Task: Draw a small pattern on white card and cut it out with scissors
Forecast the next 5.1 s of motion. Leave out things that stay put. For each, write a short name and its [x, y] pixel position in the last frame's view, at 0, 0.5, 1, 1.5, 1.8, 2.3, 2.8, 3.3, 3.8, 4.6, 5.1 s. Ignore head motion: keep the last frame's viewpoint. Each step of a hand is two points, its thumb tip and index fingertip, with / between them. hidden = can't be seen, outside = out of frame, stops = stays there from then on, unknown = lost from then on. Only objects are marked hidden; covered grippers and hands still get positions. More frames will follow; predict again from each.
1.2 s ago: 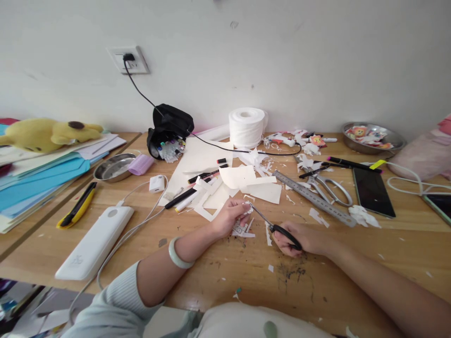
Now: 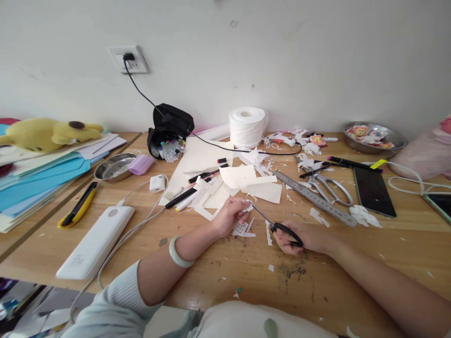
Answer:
black-handled scissors: [278, 227] [278, 226] [280, 226] [279, 226] [278, 226] [278, 226] [279, 219] [278, 222] [278, 217] stops
tiny white patterned cutout: [248, 207] [250, 207] [253, 205] [254, 204] [253, 204] [251, 209] [251, 202] [251, 195] [251, 210] stops
small white card with drawn pattern: [240, 228] [240, 228] [240, 228] [240, 228] [240, 228] [240, 228] [240, 228] [240, 228] [240, 228] [237, 223] [237, 194]
left hand: [251, 204]/[238, 216] [252, 205]/[241, 217] [255, 203]/[250, 218] [256, 201]/[253, 217] [255, 201]/[249, 216] [254, 206]/[241, 219] [250, 199]/[245, 212] [250, 195]/[247, 202] [249, 208]/[247, 210] [241, 228]/[239, 226] [242, 196]/[241, 192]
right hand: [274, 236]/[287, 242] [275, 228]/[288, 241] [276, 230]/[287, 241] [276, 228]/[286, 242] [274, 231]/[285, 241] [273, 230]/[287, 240] [278, 218]/[287, 236] [274, 222]/[285, 237] [277, 215]/[285, 235] stops

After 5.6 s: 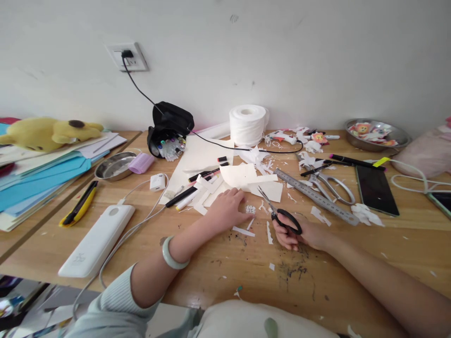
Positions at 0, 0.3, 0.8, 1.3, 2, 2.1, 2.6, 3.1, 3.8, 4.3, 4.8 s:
tiny white patterned cutout: [251, 209] [251, 209] [251, 208] [247, 197] [248, 195] [248, 196] [249, 201] [250, 198] [250, 193] [248, 189] [252, 196]
left hand: [253, 214]/[244, 207] [254, 217]/[248, 207] [252, 209]/[249, 213] [249, 195]/[244, 196] [249, 195]/[243, 195] [249, 196]/[243, 196] [248, 196]/[249, 197] [268, 215]/[266, 207] [255, 197]/[247, 199] [250, 191]/[247, 201] [251, 201]/[248, 209]

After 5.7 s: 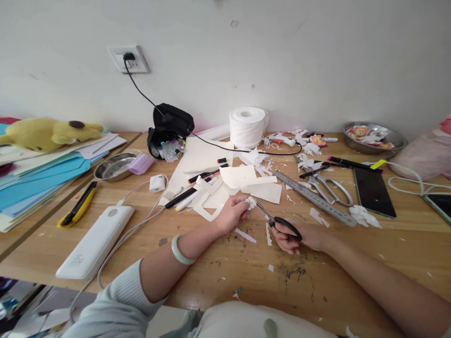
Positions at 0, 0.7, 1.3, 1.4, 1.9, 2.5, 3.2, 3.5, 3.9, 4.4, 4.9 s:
black-handled scissors: [277, 223] [277, 224] [277, 224] [277, 224] [277, 224] [277, 225] [277, 224] [277, 222] [277, 221] [278, 221] [279, 213]
left hand: [252, 204]/[245, 213] [254, 205]/[246, 216] [252, 208]/[244, 217] [253, 208]/[243, 217] [253, 205]/[243, 216] [252, 204]/[244, 216] [254, 203]/[245, 214] [256, 202]/[252, 214] [258, 200]/[254, 213] [259, 200]/[255, 213] [259, 205]/[253, 210]
right hand: [270, 229]/[284, 238] [270, 229]/[283, 238] [271, 231]/[284, 238] [271, 231]/[284, 239] [271, 232]/[284, 239] [271, 233]/[284, 239] [271, 230]/[284, 239] [271, 224]/[282, 237] [274, 219]/[282, 236] [277, 217]/[283, 237] [279, 210]/[281, 232]

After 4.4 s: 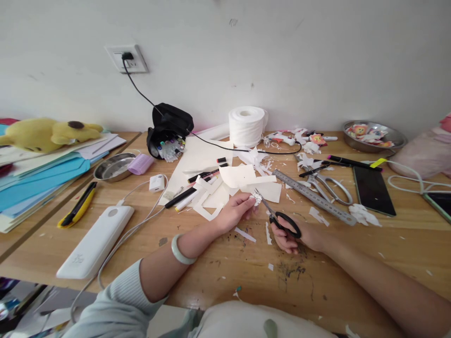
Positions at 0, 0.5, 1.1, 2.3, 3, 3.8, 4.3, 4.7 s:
tiny white patterned cutout: [256, 199] [255, 203] [254, 209] [254, 209] hidden hidden hidden hidden
small white card with drawn pattern: hidden hidden [233, 217] [251, 199] [255, 203] stops
left hand: [258, 199]/[255, 212] [258, 204]/[253, 209] [235, 224]/[234, 216] [255, 198]/[251, 208] [259, 201]/[254, 216] stops

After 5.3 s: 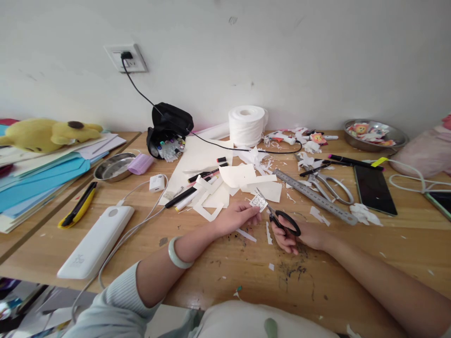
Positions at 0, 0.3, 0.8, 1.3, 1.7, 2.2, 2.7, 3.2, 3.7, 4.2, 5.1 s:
small white card with drawn pattern: [259, 203] [257, 203] [257, 202] [257, 203] [255, 202] [255, 204] [255, 206] [252, 205] [253, 206] [248, 201] [249, 205]
left hand: [264, 206]/[259, 223] [262, 204]/[259, 220] [263, 204]/[258, 221] [262, 204]/[258, 221] [259, 200]/[258, 216] [258, 202]/[253, 220] [257, 204]/[252, 223] [255, 202]/[251, 217] [259, 201]/[256, 215] [256, 201]/[252, 212] [258, 207]/[250, 216]
right hand: [277, 217]/[283, 235] [278, 218]/[283, 235] [278, 218]/[284, 236] [275, 219]/[283, 235] [270, 222]/[284, 235] [275, 218]/[285, 235] [273, 223]/[284, 237] [272, 225]/[284, 236] stops

